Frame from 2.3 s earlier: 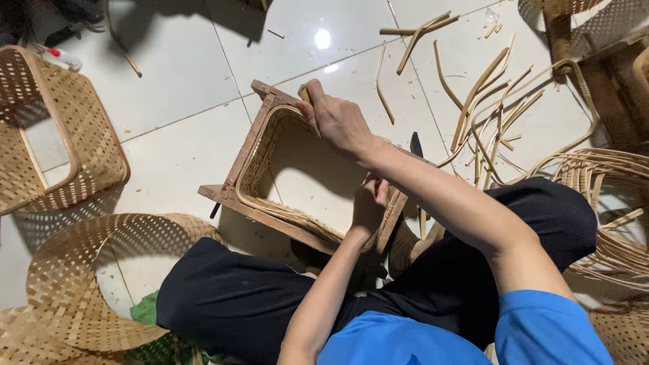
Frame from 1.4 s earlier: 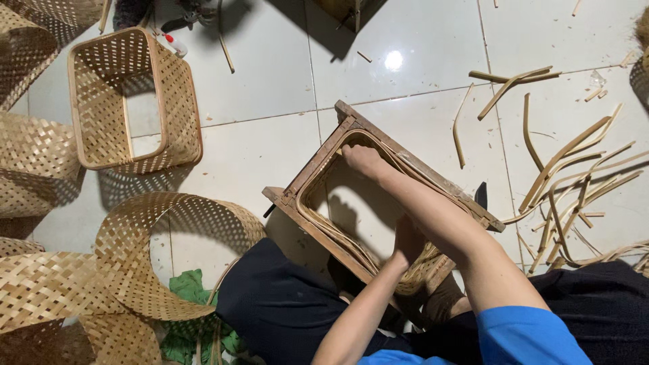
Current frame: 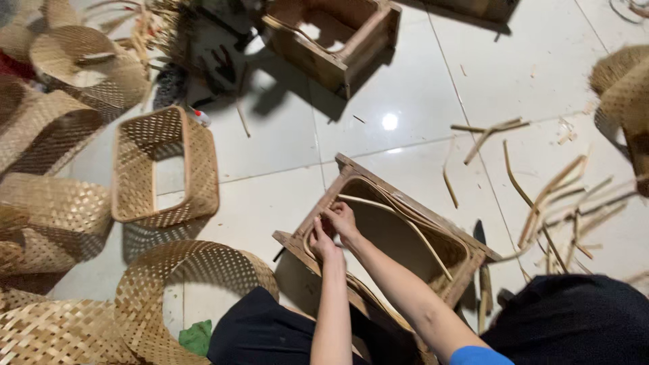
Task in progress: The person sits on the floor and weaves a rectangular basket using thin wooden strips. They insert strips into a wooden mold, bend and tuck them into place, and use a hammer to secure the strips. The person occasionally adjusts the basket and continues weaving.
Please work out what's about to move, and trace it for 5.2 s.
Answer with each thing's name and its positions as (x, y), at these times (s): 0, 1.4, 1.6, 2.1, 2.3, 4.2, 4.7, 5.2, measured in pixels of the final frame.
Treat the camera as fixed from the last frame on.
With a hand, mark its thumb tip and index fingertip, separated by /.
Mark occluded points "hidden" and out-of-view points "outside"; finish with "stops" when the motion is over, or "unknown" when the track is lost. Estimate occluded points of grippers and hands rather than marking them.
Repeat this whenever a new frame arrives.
wooden mold with woven basket: (385, 253) (385, 246) (383, 257) (384, 256) (385, 253) (389, 228) (385, 211) (379, 195)
long thick bamboo strip: (406, 223) (390, 183) stops
long thin bamboo strip: hidden (447, 161) (373, 190) (369, 206) (361, 207) (389, 227) stops
left hand: (310, 210)/(315, 209) (422, 259)/(401, 233) (437, 281)/(432, 271) (438, 289)/(439, 291) (438, 291)/(440, 296) unknown
right hand: (313, 201)/(321, 199) (483, 116)/(477, 118) (367, 204)/(374, 201) (364, 217)/(375, 213) (366, 216)/(373, 217) (384, 314)/(377, 271) (382, 285)/(361, 245) (425, 221)/(407, 187)

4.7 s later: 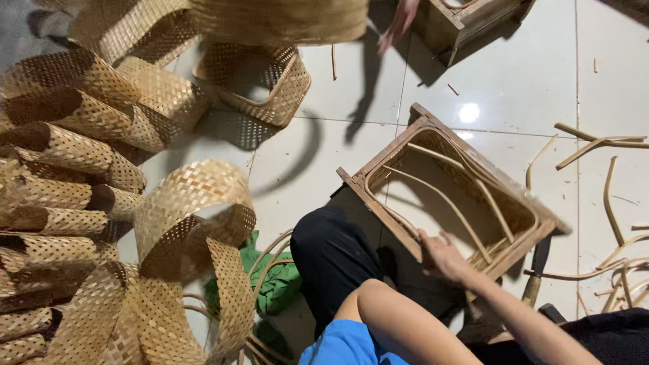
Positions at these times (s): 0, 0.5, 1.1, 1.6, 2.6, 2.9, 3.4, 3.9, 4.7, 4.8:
wooden mold with woven basket: (451, 198) (452, 179) (438, 191) (431, 206) (421, 218) (425, 218) (440, 217) (438, 214) stops
claw hammer: (551, 312) (551, 312) (551, 312) (551, 312) (551, 312) (551, 312) (576, 358) (588, 329) (583, 360) (584, 357)
right hand: (422, 266)/(415, 222) (493, 220)/(486, 180) (547, 286)/(546, 282) (503, 277)/(495, 274) (589, 361)/(587, 350) outside (531, 347)/(556, 357) (557, 352)/(580, 358) outside outside

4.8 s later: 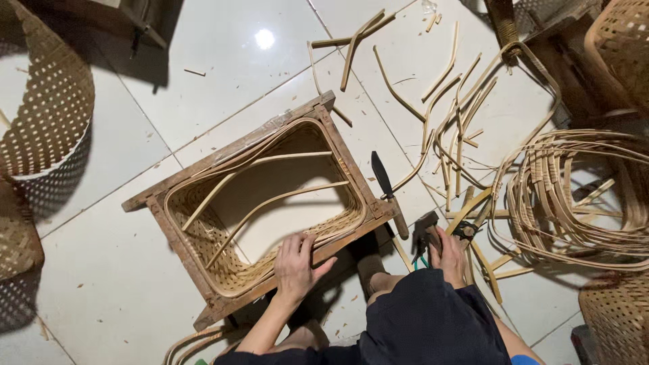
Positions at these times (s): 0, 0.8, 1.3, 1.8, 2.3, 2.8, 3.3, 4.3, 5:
wooden mold with woven basket: (264, 208) (269, 201) (267, 200) (265, 200) (264, 195) (267, 194) (262, 199) (274, 191) (274, 191)
claw hammer: (431, 231) (406, 218) stops
short bent bamboo strip: hidden (428, 84) (334, 197) (325, 197) (326, 199) (327, 198) (326, 205) (309, 168) (309, 168)
short bent bamboo strip: hidden hidden hidden hidden hidden hidden hidden (422, 120) (336, 44)
left hand: (333, 258)/(312, 237) (328, 258)/(314, 232) (329, 255)/(317, 234) (331, 236)/(307, 217) (255, 141)/(264, 132) (267, 141)/(261, 129) (261, 154)/(257, 140) (309, 256)/(288, 233) (315, 259)/(293, 236)
right hand: (432, 240)/(437, 222) (451, 50)/(450, 51) (308, 108)/(306, 119) (283, 116)/(289, 124) (283, 126)/(292, 132) (284, 132)/(288, 138) (275, 136)/(281, 130) (405, 125)/(396, 120) (343, 58)/(338, 52)

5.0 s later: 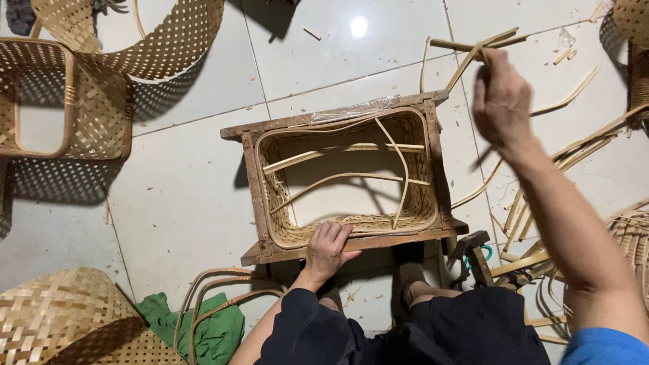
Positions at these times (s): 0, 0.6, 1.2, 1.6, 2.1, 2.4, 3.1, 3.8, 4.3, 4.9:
short bent bamboo strip: (483, 56) (379, 200) (383, 199) (384, 199) (379, 203) (384, 171) stops
short bent bamboo strip: hidden hidden hidden hidden hidden hidden hidden (522, 121) (365, 198) (362, 208)
left hand: (361, 255)/(349, 226) (364, 256)/(352, 230) (348, 124)/(344, 112) (345, 126)/(341, 120) (338, 142)/(337, 128) (335, 260)/(325, 233) (330, 262)/(324, 239) (353, 264)/(343, 243) (356, 264)/(345, 244) (342, 169)/(329, 148)
right hand: (480, 72)/(475, 65) (367, 124)/(367, 124) (366, 133)/(370, 133) (367, 136)/(367, 139) (362, 145)/(361, 125) (345, 248)/(337, 223) (344, 250)/(336, 236) (518, 130)/(524, 123) (357, 129)/(354, 134) (350, 142)/(354, 140)

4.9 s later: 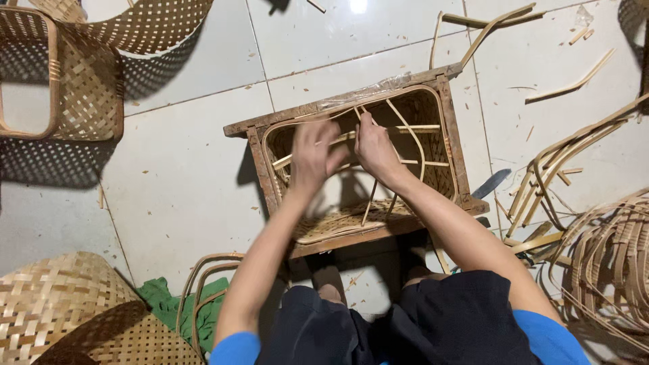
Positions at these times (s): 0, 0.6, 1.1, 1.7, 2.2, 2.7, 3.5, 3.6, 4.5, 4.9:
wooden mold with woven basket: (357, 164) (358, 162) (361, 174) (365, 166) (360, 162) (362, 162) (361, 163) (361, 164) (345, 178) (356, 170)
claw hammer: (490, 231) (490, 231) (490, 231) (490, 231) (490, 231) (490, 231) (490, 231) (490, 231) (490, 231) (505, 250)
short bent bamboo strip: (372, 193) (370, 191) (367, 165) stops
bent bamboo strip: (492, 24) (492, 24) (499, 24) (416, 118) (350, 193) (357, 195) (355, 196) (355, 197) (349, 168) (349, 168)
left hand: (349, 152)/(335, 130) (332, 114)/(330, 108) (305, 132)/(303, 125) (312, 128)/(307, 122) (316, 123)/(312, 116) (316, 121)/(313, 114) (317, 117)/(313, 112) (317, 117)/(313, 112) (258, 151)/(258, 138) (278, 142)/(284, 125)
right hand: (357, 124)/(361, 122) (354, 127)/(352, 129) (459, 44)/(453, 29) (492, 7)/(491, 10) (333, 117)/(333, 114) (337, 135)/(339, 131) (338, 135)/(335, 136) (336, 135)/(334, 135) (460, 222)/(480, 213) (477, 244)/(491, 240)

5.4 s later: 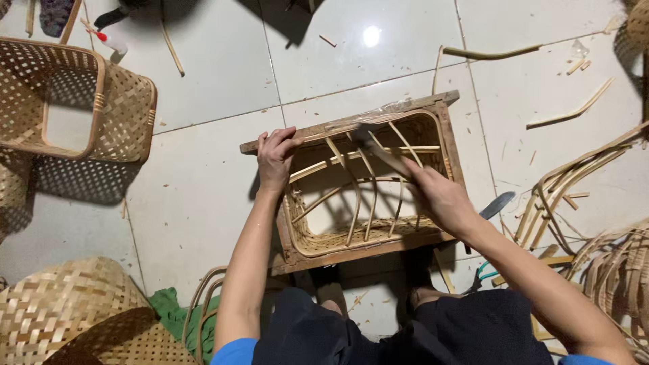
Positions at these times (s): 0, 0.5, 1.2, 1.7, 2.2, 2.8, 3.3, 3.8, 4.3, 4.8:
wooden mold with woven basket: (363, 182) (365, 183) (365, 187) (361, 187) (363, 179) (370, 175) (373, 173) (373, 171) (371, 174) (368, 176)
claw hammer: (383, 152) (372, 136) (465, 125) (486, 192) (434, 260) (369, 260) (305, 192) (297, 142) (347, 131) (462, 162)
left hand: (297, 147)/(299, 140) (299, 146)/(301, 139) (299, 146)/(300, 140) (283, 167)/(276, 146) (297, 245)/(278, 222) (276, 224)/(282, 214) (297, 225)/(286, 212) (300, 225)/(283, 208) (299, 228)/(275, 206) (340, 260)/(343, 242)
right hand: (410, 188)/(404, 156) (408, 165)/(395, 136) (479, 162)/(487, 134) (496, 234)/(507, 208) (476, 287)/(467, 263) (421, 262)/(396, 247) (351, 190)/(326, 178) (343, 158)/(325, 132) (388, 152)/(374, 128) (480, 204)/(485, 178)

